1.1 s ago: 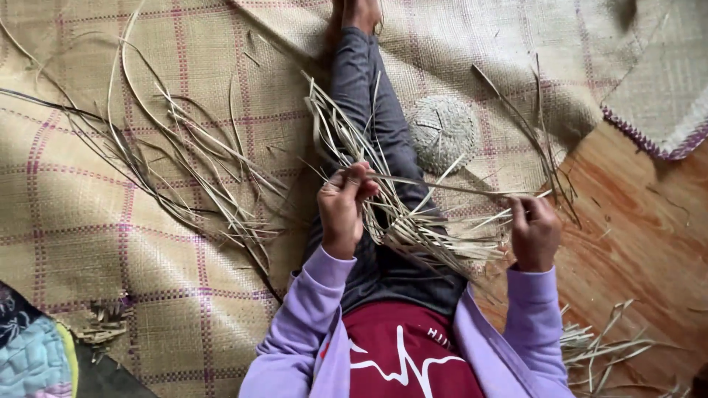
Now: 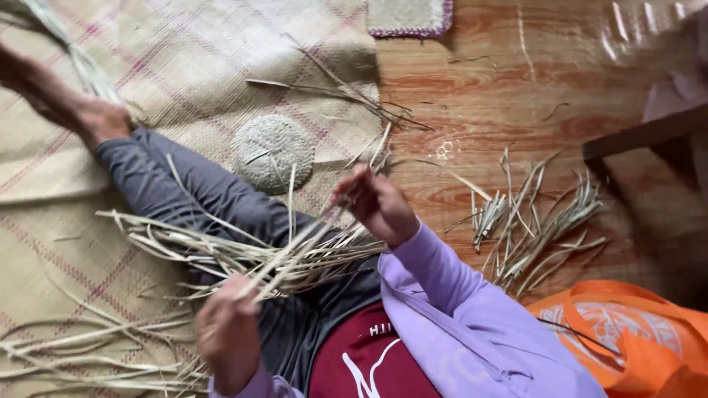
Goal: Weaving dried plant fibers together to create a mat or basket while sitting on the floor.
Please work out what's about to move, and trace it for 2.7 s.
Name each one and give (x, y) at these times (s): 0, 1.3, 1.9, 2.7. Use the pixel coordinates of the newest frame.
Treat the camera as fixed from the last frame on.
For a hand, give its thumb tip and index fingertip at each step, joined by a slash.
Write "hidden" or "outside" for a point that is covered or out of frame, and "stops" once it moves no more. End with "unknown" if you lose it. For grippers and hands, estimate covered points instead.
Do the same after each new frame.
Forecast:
single dried fiber strip: (299, 245) (361, 184) (311, 240) (323, 261)
left hand: (241, 305)/(248, 308) (230, 254)/(229, 249) (309, 245)/(300, 225) (326, 273)/(326, 268)
right hand: (367, 167)/(356, 182) (474, 121)/(463, 121) (321, 239)/(319, 237) (331, 258)/(341, 257)

